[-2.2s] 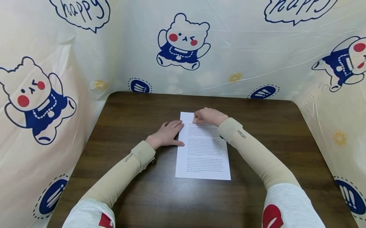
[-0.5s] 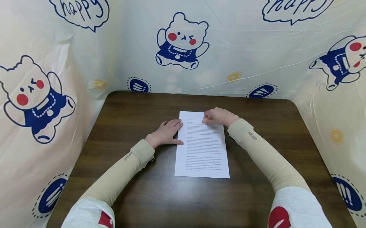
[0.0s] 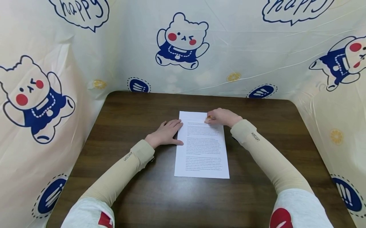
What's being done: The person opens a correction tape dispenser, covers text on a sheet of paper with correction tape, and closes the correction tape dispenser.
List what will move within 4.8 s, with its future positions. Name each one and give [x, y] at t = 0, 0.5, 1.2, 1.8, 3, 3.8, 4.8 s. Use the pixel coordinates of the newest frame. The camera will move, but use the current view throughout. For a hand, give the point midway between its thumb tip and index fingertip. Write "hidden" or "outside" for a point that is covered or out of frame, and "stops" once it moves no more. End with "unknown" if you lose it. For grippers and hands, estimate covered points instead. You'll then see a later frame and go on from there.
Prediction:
orange correction tape dispenser: [208, 118] [210, 118] [215, 119] [218, 119] [219, 119] [195, 119] [196, 120]
right hand: [202, 122] [204, 122] [208, 122] [212, 123] [213, 123] [189, 122] [190, 123]

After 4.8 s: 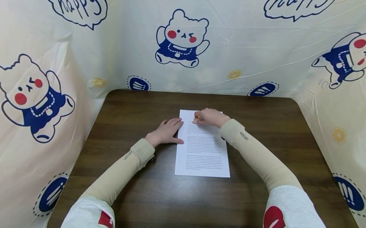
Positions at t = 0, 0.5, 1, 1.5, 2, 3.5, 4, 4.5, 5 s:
orange correction tape dispenser: [196, 119] [199, 119] [203, 119] [206, 119] [210, 119] [209, 120] [196, 121] [191, 121] [192, 121]
right hand: [190, 122] [193, 122] [197, 123] [201, 123] [204, 123] [204, 124] [190, 124] [186, 123] [186, 123]

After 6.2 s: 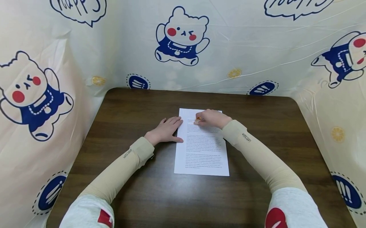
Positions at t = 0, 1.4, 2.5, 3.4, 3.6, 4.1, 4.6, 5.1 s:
orange correction tape dispenser: [198, 120] [209, 120] [218, 122] [220, 122] [212, 124] [204, 128] stops
right hand: [192, 123] [204, 125] [213, 125] [214, 126] [206, 128] [198, 131] stops

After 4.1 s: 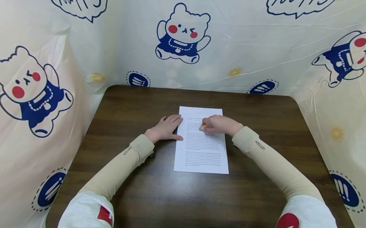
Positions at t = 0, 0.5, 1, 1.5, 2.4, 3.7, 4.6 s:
orange correction tape dispenser: [204, 126] [204, 127] [206, 128] [206, 127] [207, 127] [216, 128] [222, 128]
right hand: [198, 129] [199, 131] [200, 130] [201, 130] [202, 130] [211, 131] [216, 132]

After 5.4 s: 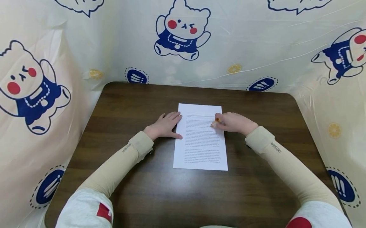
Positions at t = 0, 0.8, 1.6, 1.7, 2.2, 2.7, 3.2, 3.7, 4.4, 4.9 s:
orange correction tape dispenser: [216, 122] [205, 128] [208, 128] [209, 128] [213, 129] [217, 129] [220, 129] [211, 131] [199, 132] [199, 133]
right hand: [211, 126] [201, 131] [204, 132] [205, 132] [209, 133] [213, 133] [215, 133] [207, 134] [194, 135] [194, 136]

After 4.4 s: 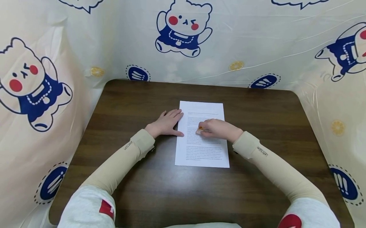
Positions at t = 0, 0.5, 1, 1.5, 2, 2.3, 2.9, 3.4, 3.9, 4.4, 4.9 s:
orange correction tape dispenser: [200, 130] [200, 131] [202, 131] [206, 131] [209, 131] [212, 131] [219, 132] [223, 132] [223, 132] [223, 133] [219, 132]
right hand: [195, 133] [195, 134] [197, 134] [201, 134] [205, 134] [208, 135] [214, 136] [218, 136] [219, 135] [218, 136] [214, 136]

